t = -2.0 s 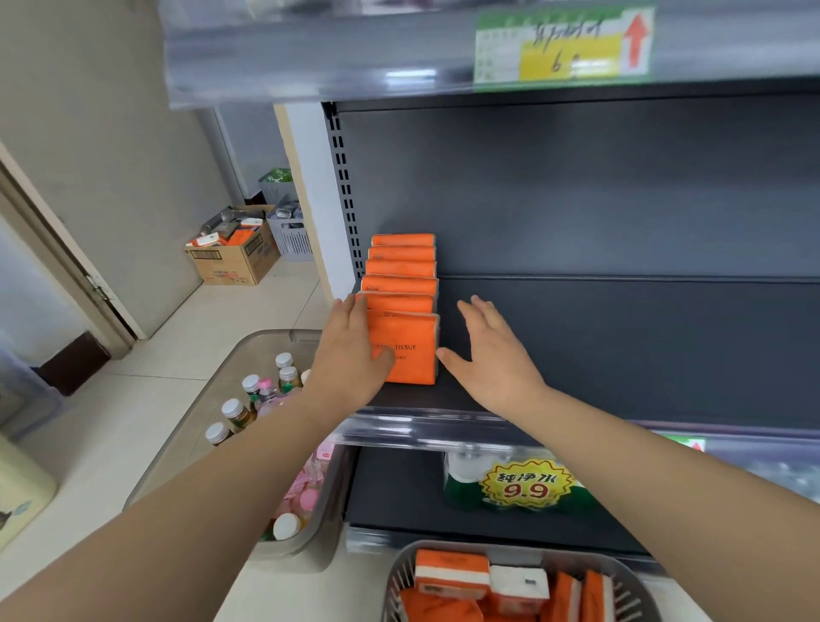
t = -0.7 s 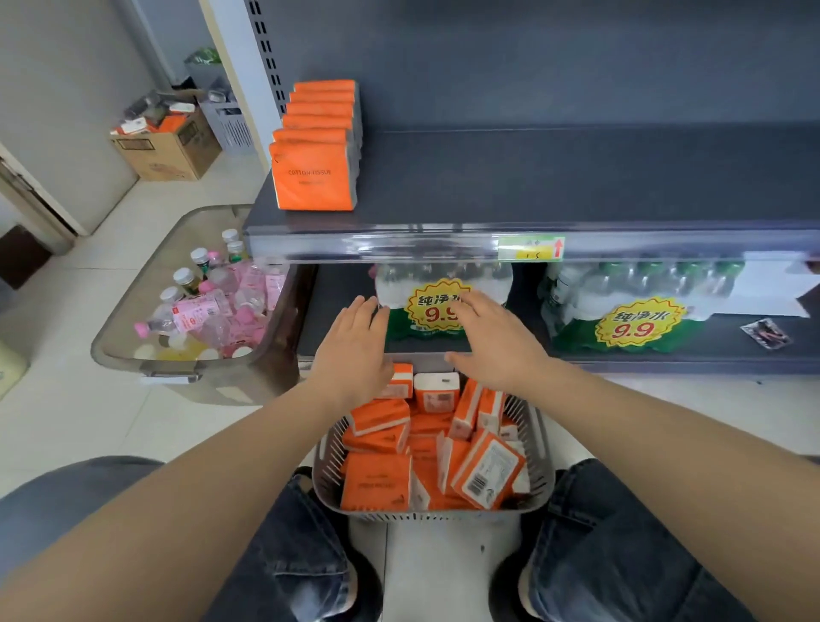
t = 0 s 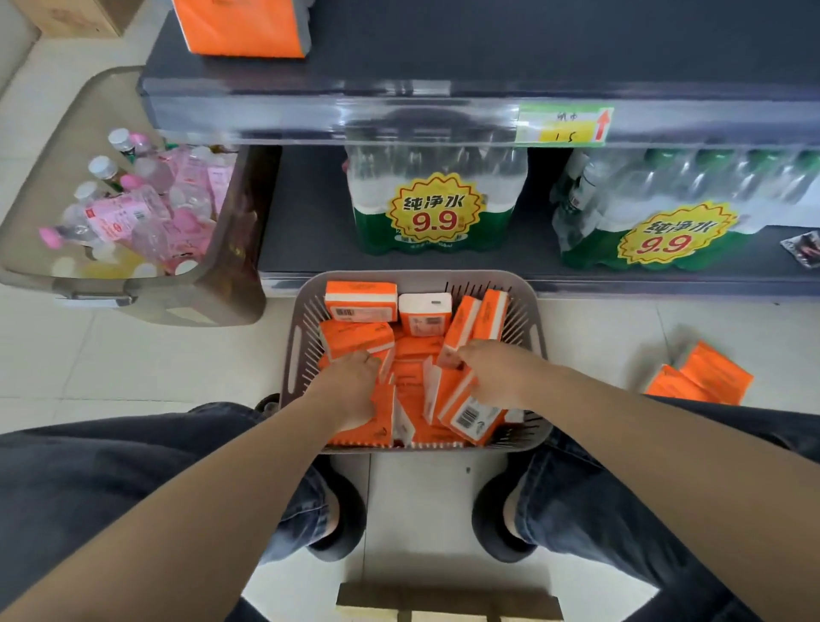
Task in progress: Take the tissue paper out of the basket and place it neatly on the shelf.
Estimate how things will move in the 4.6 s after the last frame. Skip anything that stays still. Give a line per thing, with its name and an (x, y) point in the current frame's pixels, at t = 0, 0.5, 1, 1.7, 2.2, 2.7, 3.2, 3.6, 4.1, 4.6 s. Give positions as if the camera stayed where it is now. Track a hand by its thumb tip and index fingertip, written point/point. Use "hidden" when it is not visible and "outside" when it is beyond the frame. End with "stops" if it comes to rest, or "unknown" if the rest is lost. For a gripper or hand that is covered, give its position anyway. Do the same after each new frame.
orange tissue pack: (366, 426) (372, 422) (369, 424) (386, 355) (374, 309) (358, 257) (329, 238) (316, 233) (296, 127) (359, 75)
orange tissue pack: (471, 410) (470, 410) (474, 410) (460, 339) (444, 282) (430, 227) (407, 220) (396, 221) (360, 88) outside
left hand: (370, 400)/(380, 364) (395, 405)/(400, 389) (387, 402)/(403, 388) (371, 345)/(362, 332) (358, 300)/(350, 303) (346, 262)/(352, 261) (331, 216)/(355, 233) (334, 138)/(381, 195) (294, 56)/(329, 82) (347, 6)/(374, 22)
right hand: (470, 383)/(447, 358) (473, 396)/(454, 370) (475, 388)/(457, 368) (491, 331)/(468, 313) (488, 291)/(468, 268) (489, 244)/(462, 204) (469, 214)/(437, 177) (454, 211)/(407, 150) (461, 115)/(449, 77) outside

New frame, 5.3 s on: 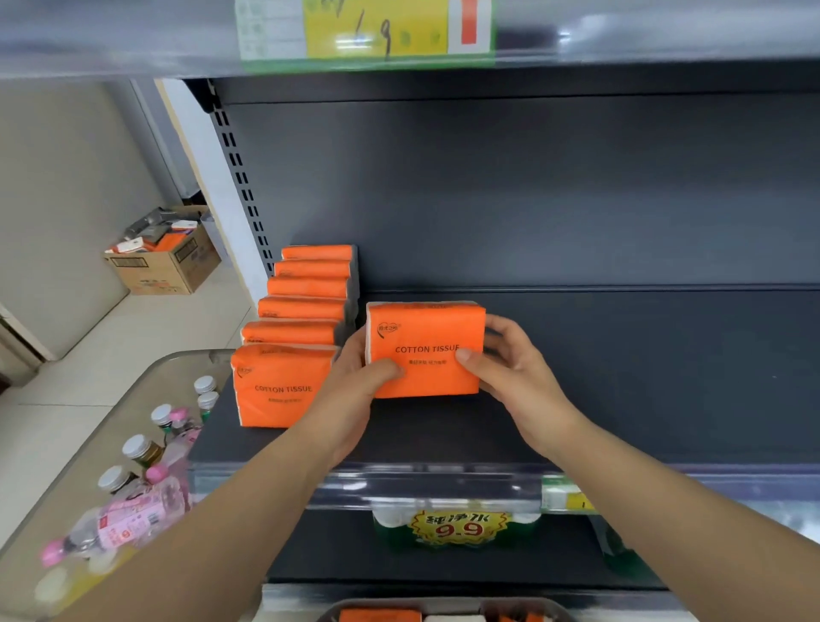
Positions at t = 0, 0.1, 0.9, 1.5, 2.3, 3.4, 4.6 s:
orange tissue pack: (424, 305) (425, 298) (422, 242) (416, 255) stops
orange tissue pack: (425, 350) (427, 342) (422, 277) (417, 291) stops
left hand: (405, 371)/(403, 328) (408, 357)/(394, 315) (411, 265)/(394, 254) (407, 272)/(396, 265) (412, 264)/(393, 267) (442, 372)/(421, 303) outside
right hand: (456, 351)/(468, 316) (455, 345)/(465, 307) (437, 265)/(451, 245) (438, 273)/(444, 255) (452, 265)/(464, 250) (470, 364)/(478, 298) outside

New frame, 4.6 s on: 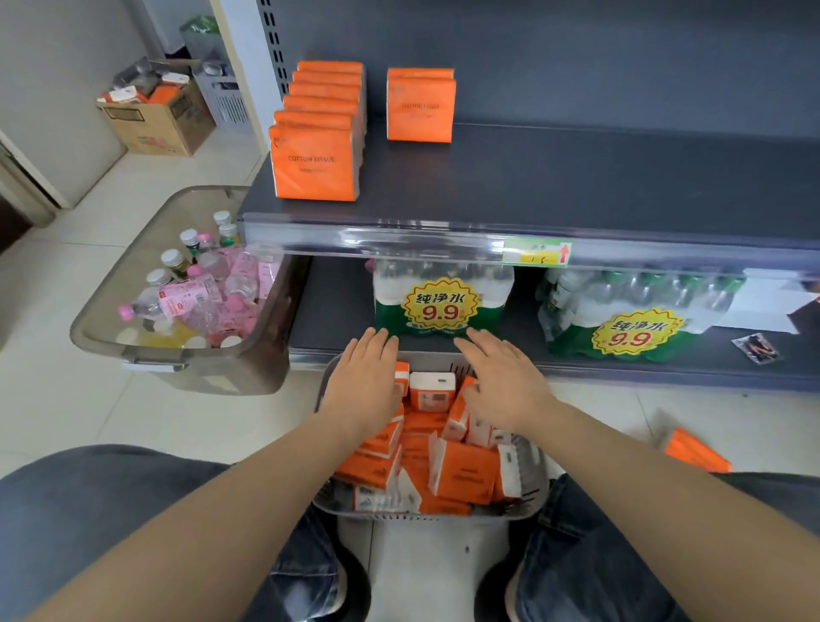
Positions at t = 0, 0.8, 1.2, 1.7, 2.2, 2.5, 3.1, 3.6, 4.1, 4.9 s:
orange tissue pack: (459, 412) (459, 412) (462, 411) (451, 406) (435, 373) (434, 336) (430, 310) (384, 338) (362, 328) (424, 189)
orange tissue pack: (482, 428) (485, 431) (485, 438) (485, 439) (481, 403) (468, 377) (466, 344) (435, 369) (418, 370) (451, 162)
left hand: (400, 378)/(396, 327) (458, 432)/(445, 411) (470, 425)/(459, 412) (443, 407)/(437, 400) (424, 369)/(409, 359) (427, 350)/(418, 332) (435, 316)/(443, 301) (405, 313)/(406, 272) (387, 287)/(394, 320) (431, 145)/(421, 156)
right hand: (467, 381)/(455, 332) (503, 424)/(466, 379) (488, 418)/(465, 390) (504, 405)/(482, 396) (508, 386)/(487, 376) (491, 378)/(480, 361) (479, 342)/(472, 327) (452, 348)/(452, 331) (439, 329)/(434, 297) (497, 164)/(473, 163)

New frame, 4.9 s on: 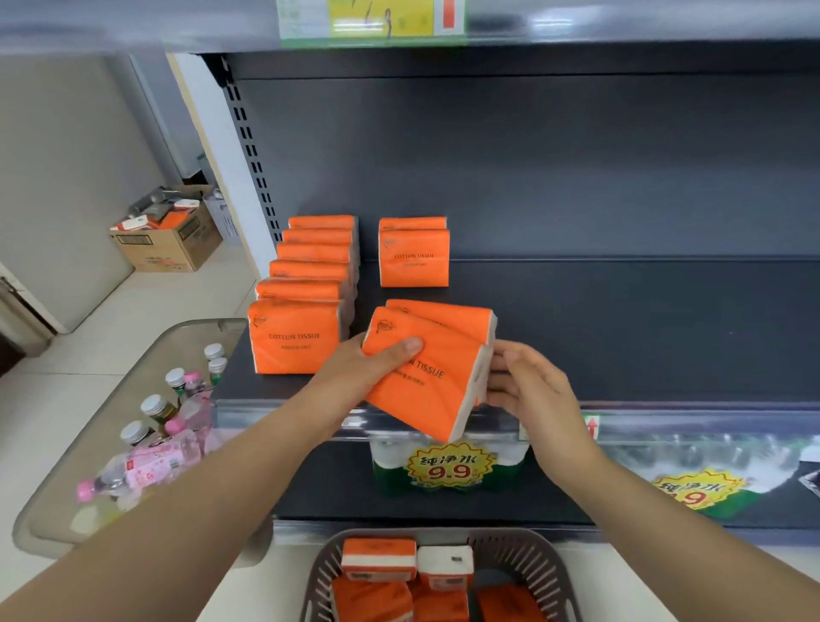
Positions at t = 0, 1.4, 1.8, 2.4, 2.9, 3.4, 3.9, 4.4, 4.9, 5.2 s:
orange tissue pack: (422, 375) (416, 294) stops
orange tissue pack: (451, 327) (417, 254) stops
left hand: (426, 343)/(416, 336) (410, 275)/(393, 260) (412, 285)/(395, 267) (423, 294)/(403, 234) (436, 346)/(418, 282) (444, 465)/(422, 384) (436, 586)/(417, 498) outside/(413, 577) outside outside
right hand: (505, 349)/(477, 347) (418, 290)/(437, 264) (418, 294)/(437, 264) (438, 297)/(459, 238) (445, 334)/(466, 271) (457, 455)/(470, 373) (467, 585)/(477, 488) outside/(480, 571) outside/(450, 596) outside

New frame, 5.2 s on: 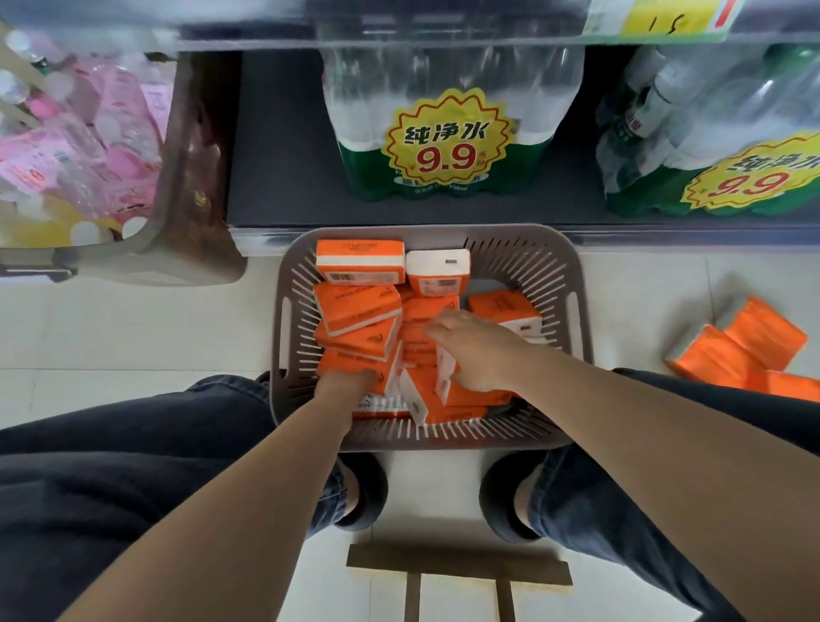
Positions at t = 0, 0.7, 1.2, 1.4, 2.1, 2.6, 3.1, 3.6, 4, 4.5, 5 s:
orange tissue pack: (360, 371) (359, 366) (363, 378) (368, 390) (384, 349) (384, 310) (433, 175) outside hidden outside outside
orange tissue pack: (469, 376) (472, 376) (468, 359) (467, 347) (466, 318) (474, 227) (535, 136) outside outside outside outside
left hand: (382, 382)/(368, 383) (376, 369)/(366, 369) (372, 372)/(366, 376) (374, 379)/(369, 380) (378, 330)/(369, 319) (392, 179)/(407, 201) (526, 100)/(478, 90) outside outside outside outside
right hand: (455, 369)/(420, 325) (463, 357)/(445, 352) (460, 338)/(450, 326) (463, 329)/(452, 308) (502, 268)/(497, 270) (555, 198)/(527, 211) (665, 100)/(607, 132) outside outside outside outside

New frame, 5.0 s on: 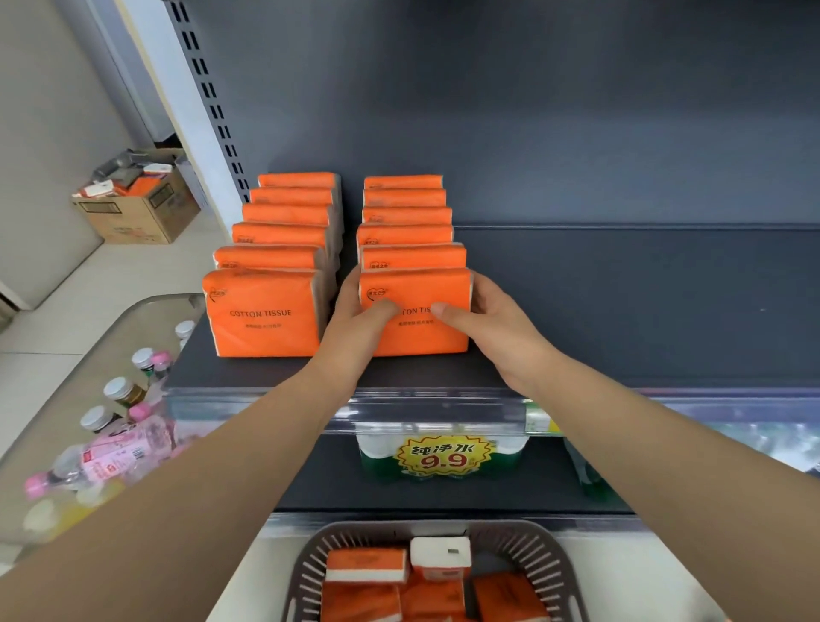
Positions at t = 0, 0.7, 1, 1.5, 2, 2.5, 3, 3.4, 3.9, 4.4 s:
orange tissue pack: (361, 601) (361, 601) (361, 601) (361, 601) (361, 601) (361, 601) (361, 601) (361, 601) (363, 607) (386, 612)
left hand: (399, 299)/(395, 261) (401, 294)/(382, 266) (406, 298)/(396, 247) (427, 403)/(393, 309) (405, 605)/(387, 497) outside outside outside outside outside
right hand: (430, 303)/(445, 270) (431, 299)/(446, 268) (437, 304)/(466, 235) (456, 407)/(483, 304) (452, 586)/(461, 466) outside/(436, 568) outside (394, 616)/outside (377, 599)/(378, 612) (406, 608)/(408, 619)

